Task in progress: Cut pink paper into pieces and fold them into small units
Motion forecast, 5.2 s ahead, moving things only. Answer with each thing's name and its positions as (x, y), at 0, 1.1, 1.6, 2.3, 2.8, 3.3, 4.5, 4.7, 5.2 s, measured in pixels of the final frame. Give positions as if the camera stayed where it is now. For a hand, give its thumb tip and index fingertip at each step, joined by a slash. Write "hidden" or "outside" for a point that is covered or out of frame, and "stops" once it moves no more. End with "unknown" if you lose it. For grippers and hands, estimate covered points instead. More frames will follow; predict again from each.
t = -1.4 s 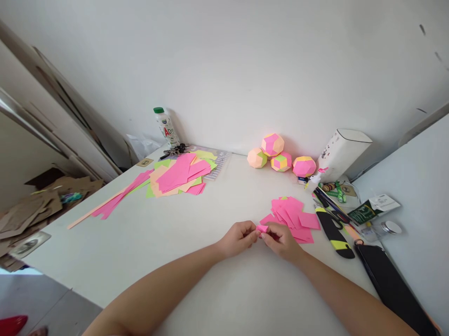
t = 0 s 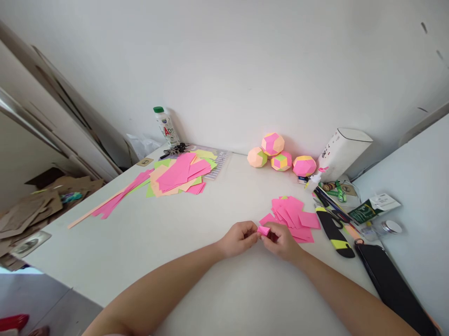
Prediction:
left hand: (262, 235)/(255, 240) (261, 237)/(253, 239) (262, 235)/(253, 238) (257, 240)/(253, 239) (259, 234)/(251, 231) (257, 228)/(256, 230) (260, 226)/(252, 229) stops
right hand: (262, 238)/(269, 240) (264, 239)/(267, 241) (262, 236)/(267, 240) (265, 236)/(267, 240) (264, 237)/(263, 235) (266, 231)/(257, 228) (261, 230)/(261, 232) (261, 230)/(262, 233) (260, 231)/(266, 238)

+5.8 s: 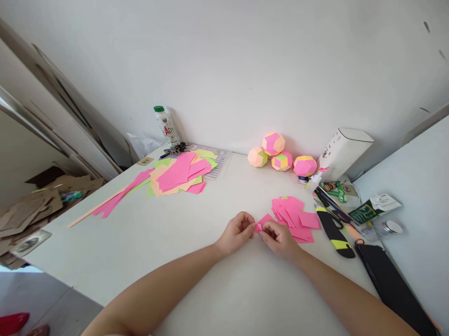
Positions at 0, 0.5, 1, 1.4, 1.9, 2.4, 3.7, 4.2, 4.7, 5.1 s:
small folded pink paper unit: (257, 228) (263, 223) (266, 219) (250, 207) (247, 195) stops
pink paper square: hidden hidden (271, 233) (271, 238) (272, 238) (267, 238) (267, 222) (266, 223) (267, 223) (271, 224)
left hand: (258, 224)/(253, 225) (252, 224)/(258, 218) (264, 252)/(272, 245) (263, 251)/(263, 254) (262, 250)/(264, 253) (257, 232)/(258, 240) (255, 219)/(256, 224) (256, 217)/(256, 224) (258, 216)/(259, 222) (257, 213)/(259, 214)
right hand: (260, 232)/(265, 237) (267, 223)/(269, 230) (271, 220)/(271, 222) (256, 207)/(254, 210) (255, 197)/(250, 197) (269, 235)/(265, 229) (273, 220)/(273, 210) (274, 221)/(272, 211) (275, 223)/(272, 211) (280, 226)/(274, 224)

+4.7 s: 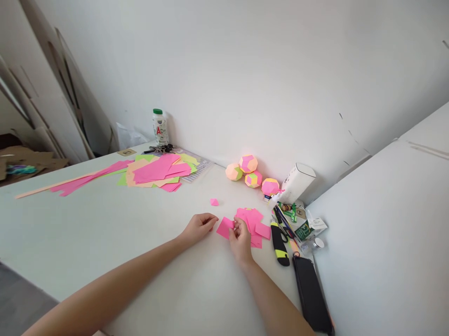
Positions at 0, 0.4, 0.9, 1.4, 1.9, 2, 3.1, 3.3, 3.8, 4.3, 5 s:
pink paper square: (225, 228) (228, 228) (222, 230) (220, 233) (223, 236) (223, 235) (223, 236) stops
left hand: (218, 219)/(218, 225) (218, 215)/(220, 219) (222, 223)/(223, 217) (219, 223)/(225, 228) (223, 233)/(219, 242) (222, 231)/(218, 241) (221, 228)/(217, 242) (222, 232)/(218, 244) (223, 239)/(218, 246) (223, 238)/(217, 248) (219, 246)/(218, 251)
right hand: (232, 228)/(233, 218) (235, 231)/(231, 228) (229, 237)/(222, 237) (223, 234)/(222, 238) (226, 235)/(228, 233) (227, 235)/(230, 228) (225, 237)/(225, 246) (225, 236)/(225, 246) (226, 237)/(225, 246) (228, 233)/(225, 247) (222, 241)/(222, 247)

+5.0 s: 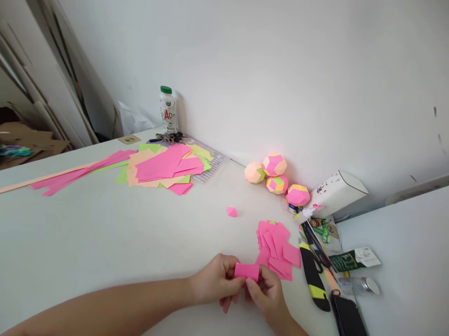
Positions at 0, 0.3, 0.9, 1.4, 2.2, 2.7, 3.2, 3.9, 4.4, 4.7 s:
pink paper square: (247, 272) (246, 273) (244, 265) (255, 264) (250, 268) (246, 270) (245, 263) (246, 264) (252, 262) (253, 263)
left hand: (244, 285)/(242, 291) (242, 288)/(240, 288) (246, 278)/(242, 283) (246, 274)/(240, 272) (246, 255)/(240, 265) (246, 264)/(241, 264) (245, 254)/(244, 263) (246, 254)/(244, 267) (252, 271)/(248, 276) (251, 268)/(245, 277)
right hand: (247, 276)/(246, 282) (243, 283)/(242, 284) (256, 271)/(252, 273) (256, 270)/(251, 279) (247, 269)/(241, 284) (248, 270)/(239, 270) (250, 276)/(257, 255) (246, 277)/(241, 273) (250, 274)/(246, 271) (250, 273)/(249, 270)

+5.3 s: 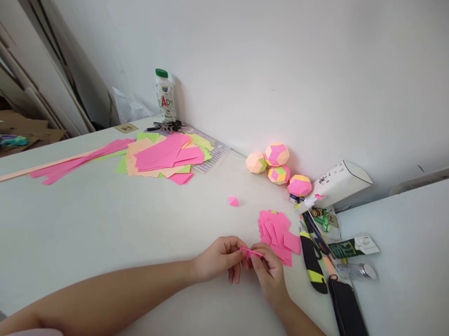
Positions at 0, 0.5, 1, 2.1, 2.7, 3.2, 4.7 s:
pink paper square: (251, 252) (252, 253) (252, 253) (251, 253) (249, 253) (249, 253) (251, 265)
left hand: (252, 249)/(248, 258) (253, 254)/(246, 262) (254, 258)/(243, 265) (250, 262)/(243, 267) (246, 264)/(244, 265) (250, 264)/(243, 266) (252, 257)/(251, 267)
right hand: (254, 254)/(249, 262) (253, 253)/(249, 262) (255, 254)/(252, 266) (253, 258)/(248, 267) (255, 264)/(256, 269) (251, 260)/(245, 263) (254, 258)/(253, 269)

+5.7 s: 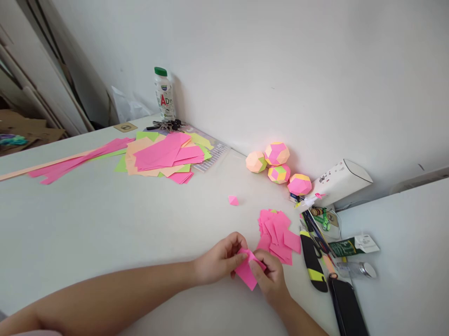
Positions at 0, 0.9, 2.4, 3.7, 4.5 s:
pink paper square: (248, 269) (250, 259) (249, 261) (246, 265) (244, 264)
left hand: (251, 252)/(245, 253) (250, 260)/(256, 248) (249, 260)/(249, 261) (251, 256)/(247, 252) (251, 252)/(244, 252)
right hand: (251, 260)/(253, 274) (255, 256)/(250, 262) (260, 254)/(256, 260) (251, 256)/(245, 256) (249, 259)/(245, 251)

